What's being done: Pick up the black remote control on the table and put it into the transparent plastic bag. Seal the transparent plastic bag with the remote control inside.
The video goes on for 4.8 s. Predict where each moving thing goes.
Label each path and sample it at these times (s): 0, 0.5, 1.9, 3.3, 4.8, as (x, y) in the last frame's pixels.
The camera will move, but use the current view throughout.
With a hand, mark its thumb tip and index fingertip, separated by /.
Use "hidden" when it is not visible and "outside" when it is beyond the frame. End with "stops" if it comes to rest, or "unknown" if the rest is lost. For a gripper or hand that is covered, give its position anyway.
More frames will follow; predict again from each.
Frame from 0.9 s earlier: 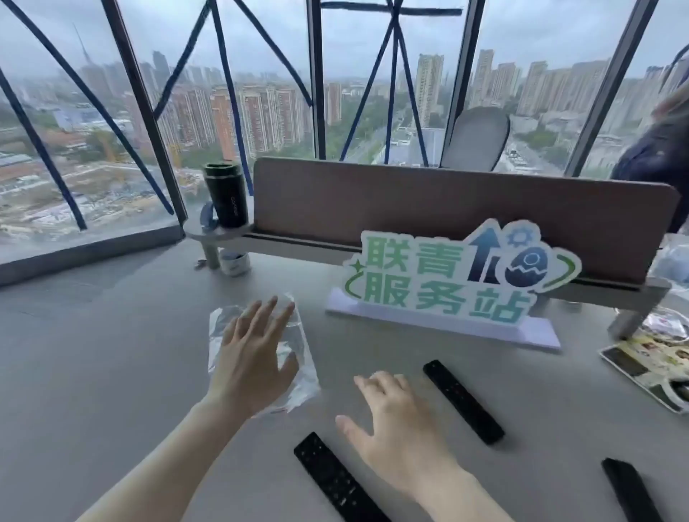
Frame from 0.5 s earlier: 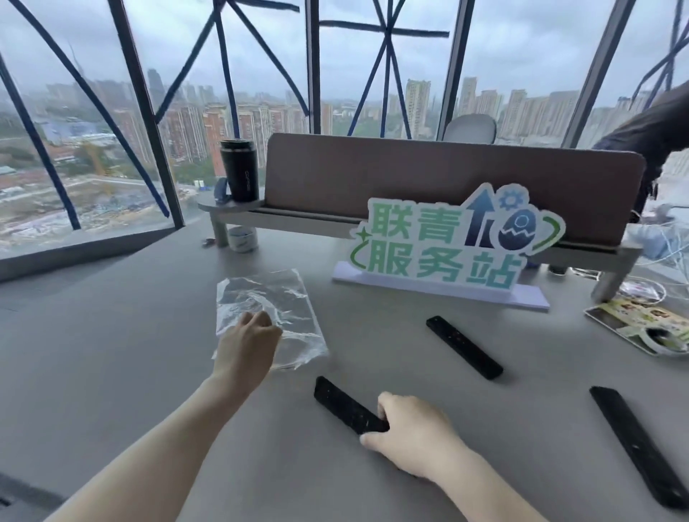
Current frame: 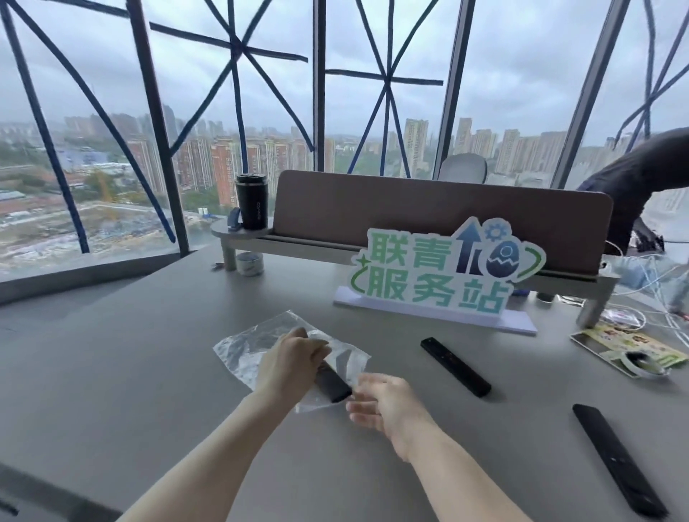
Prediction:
transparent plastic zip bag: (289, 361) (303, 360) (354, 376) (430, 388) (484, 385)
black remote control: (618, 460) (618, 460) (443, 442) hidden hidden
left hand: (327, 348)/(322, 358) (354, 351)/(360, 341) (395, 369)/(399, 368) (360, 285)/(369, 267) (422, 265)/(429, 273)
right hand: (363, 390)/(351, 386) (461, 380)/(473, 382) (457, 442)/(469, 459) (499, 269)/(480, 263) (483, 271)/(490, 287)

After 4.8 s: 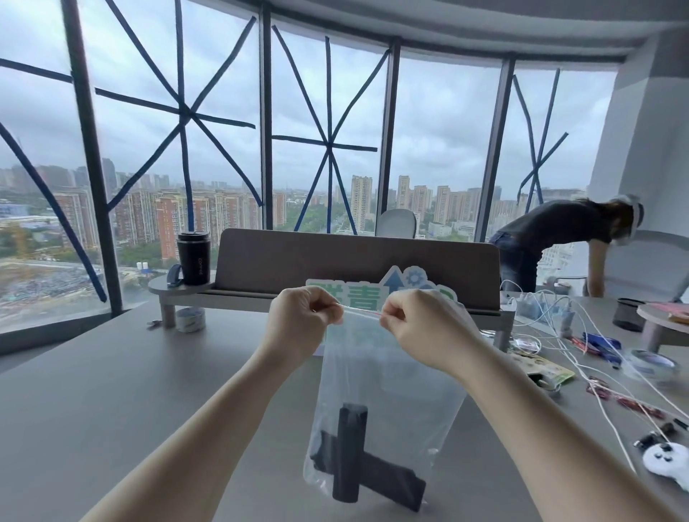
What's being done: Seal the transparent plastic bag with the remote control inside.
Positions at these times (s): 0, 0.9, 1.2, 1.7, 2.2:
transparent plastic zip bag: (382, 407) (230, 383) (238, 379) (240, 318) (202, 365)
left hand: (336, 311)/(341, 317) (200, 299)/(208, 301) (203, 292)/(209, 296) (195, 258)/(196, 260) (139, 358)/(150, 361)
right hand: (382, 313)/(389, 325) (324, 330)/(333, 320) (271, 350)/(285, 355) (276, 271)/(270, 277) (223, 377)/(216, 382)

